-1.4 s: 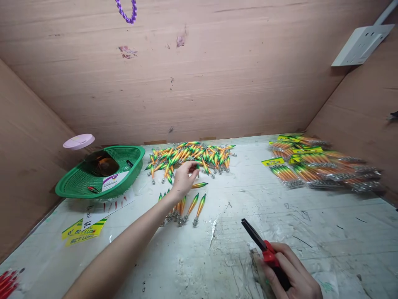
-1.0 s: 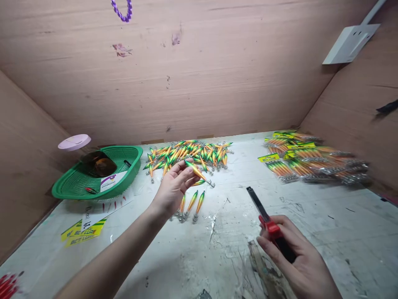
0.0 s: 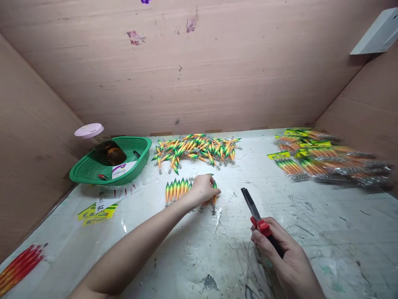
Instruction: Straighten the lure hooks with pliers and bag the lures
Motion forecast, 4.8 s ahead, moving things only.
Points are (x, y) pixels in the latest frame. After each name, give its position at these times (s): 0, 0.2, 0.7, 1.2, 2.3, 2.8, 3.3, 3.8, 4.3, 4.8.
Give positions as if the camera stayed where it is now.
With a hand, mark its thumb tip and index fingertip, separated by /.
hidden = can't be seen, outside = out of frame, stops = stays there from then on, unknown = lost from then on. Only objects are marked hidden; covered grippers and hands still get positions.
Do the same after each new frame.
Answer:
red and black pliers: (262, 225) (259, 225) (274, 257) (274, 271) (270, 273) (276, 281) (275, 280) (276, 280) (276, 282) (276, 250)
green and orange squid lure: (215, 195) (212, 195) (226, 215) (228, 223) (227, 229) (228, 232) (227, 231) (226, 231) (225, 231) (216, 214)
left hand: (219, 192)/(215, 186) (216, 191)/(212, 186) (238, 209)/(223, 210) (243, 220)/(224, 220) (243, 223)/(223, 222) (248, 226)/(231, 227) (249, 228)/(230, 227) (241, 223)/(230, 227) (245, 225)/(229, 226) (230, 208)/(222, 209)
right hand: (254, 230)/(254, 238) (251, 232)/(251, 238) (272, 268)/(275, 280) (275, 288)/outside (268, 286)/outside (275, 298)/outside outside outside outside (274, 261)/(276, 272)

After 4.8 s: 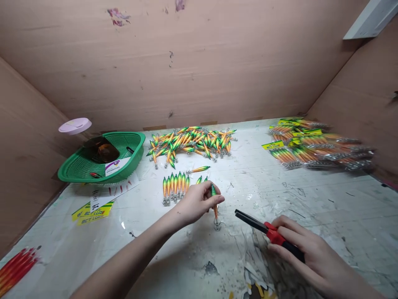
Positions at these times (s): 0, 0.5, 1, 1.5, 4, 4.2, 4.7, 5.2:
red and black pliers: (272, 233) (266, 213) (271, 211) (271, 242) (275, 216) stops
green and orange squid lure: (215, 204) (202, 187) (207, 183) (207, 183) (207, 183) hidden hidden hidden
green and orange squid lure: (200, 169) (200, 169) (203, 159) (226, 196) (208, 182) hidden hidden hidden
green and orange squid lure: hidden hidden hidden hidden (216, 155) (232, 167) (214, 182) (213, 185)
left hand: (228, 197)/(220, 199) (206, 172)/(201, 170) (202, 151)/(203, 150) (231, 184)/(229, 180) (218, 150)/(213, 147) (235, 161)/(231, 156) (214, 178)/(214, 169) (205, 161)/(202, 154)
right hand: (271, 243)/(273, 253) (262, 218)/(260, 221) (268, 216)/(267, 222) (270, 253)/(272, 266) (273, 220)/(268, 226) (273, 221)/(271, 229) (271, 223)/(269, 227) (273, 220)/(271, 228)

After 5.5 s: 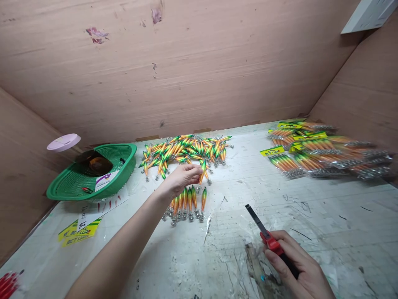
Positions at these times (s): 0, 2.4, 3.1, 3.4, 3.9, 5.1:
red and black pliers: (271, 242) outside outside outside (270, 255) (270, 253)
green and orange squid lure: (202, 173) (204, 280) (206, 276) (204, 271) (212, 213) hidden
left hand: (206, 171)/(202, 172) (208, 280)/(217, 258) (207, 282)/(217, 262) (205, 273)/(216, 260) (214, 209)/(213, 211) (229, 198)/(226, 197)
right hand: (268, 247)/(267, 256) outside outside outside (268, 266)/(265, 261) (266, 265)/(265, 262)

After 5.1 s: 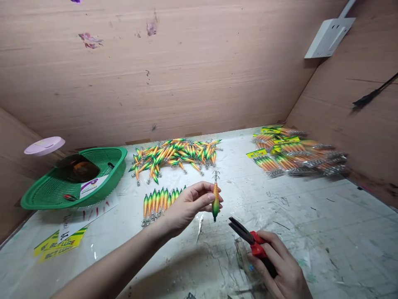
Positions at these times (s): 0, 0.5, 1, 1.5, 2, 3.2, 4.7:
red and black pliers: (256, 244) (271, 251) (271, 253) (270, 260) (271, 235) (270, 243) (278, 249)
green and orange squid lure: (216, 201) (225, 221) (221, 225) (220, 229) (207, 203) hidden (200, 193)
green and orange squid lure: hidden hidden hidden hidden hidden (222, 205) (216, 219)
left hand: (219, 195)/(216, 195) (229, 222)/(232, 217) (219, 228)/(231, 224) (219, 233)/(229, 229) (206, 198)/(209, 203) (222, 198)/(222, 201) (221, 219)/(220, 215)
right hand: (253, 256)/(252, 253) (270, 260)/(265, 261) (270, 266)/(270, 274) (267, 272)/(264, 279) (269, 243)/(269, 245) (266, 252)/(267, 255) (274, 257)/(274, 266)

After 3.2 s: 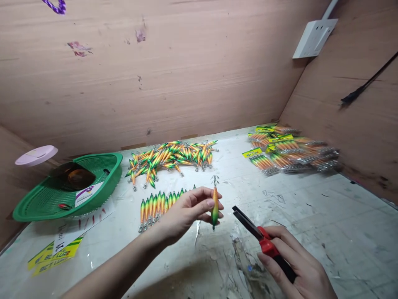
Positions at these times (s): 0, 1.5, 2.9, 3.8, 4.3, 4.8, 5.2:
red and black pliers: (266, 242) (273, 247) (268, 227) hidden hidden (267, 231) (270, 231)
green and orange squid lure: (215, 207) (209, 221) (203, 193) (203, 193) (203, 193) (203, 193) hidden
green and orange squid lure: hidden hidden (207, 171) (206, 200) (202, 195) stops
left hand: (217, 200)/(217, 203) (216, 221)/(216, 217) (210, 167)/(212, 171) (202, 194)/(209, 200) (209, 156)/(202, 156) (199, 154)/(196, 157) (223, 173)/(221, 182)
right hand: (262, 251)/(262, 254) (270, 256)/(271, 265) (266, 235)/(265, 237) unknown

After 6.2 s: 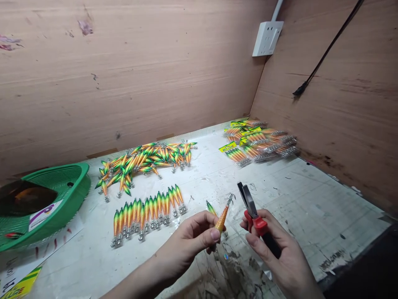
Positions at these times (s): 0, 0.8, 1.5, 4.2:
red and black pliers: (258, 223) (260, 221) (260, 236) (264, 213)
green and orange squid lure: (221, 222) (184, 190) stops
green and orange squid lure: (213, 211) (217, 220) (215, 220) (188, 191)
left hand: (223, 233)/(218, 238) (212, 213)/(215, 213) (217, 218)/(216, 221) (162, 146)/(161, 146)
right hand: (248, 234)/(245, 226) (253, 228)/(254, 232) (251, 242)/(250, 240) (258, 218)/(255, 213)

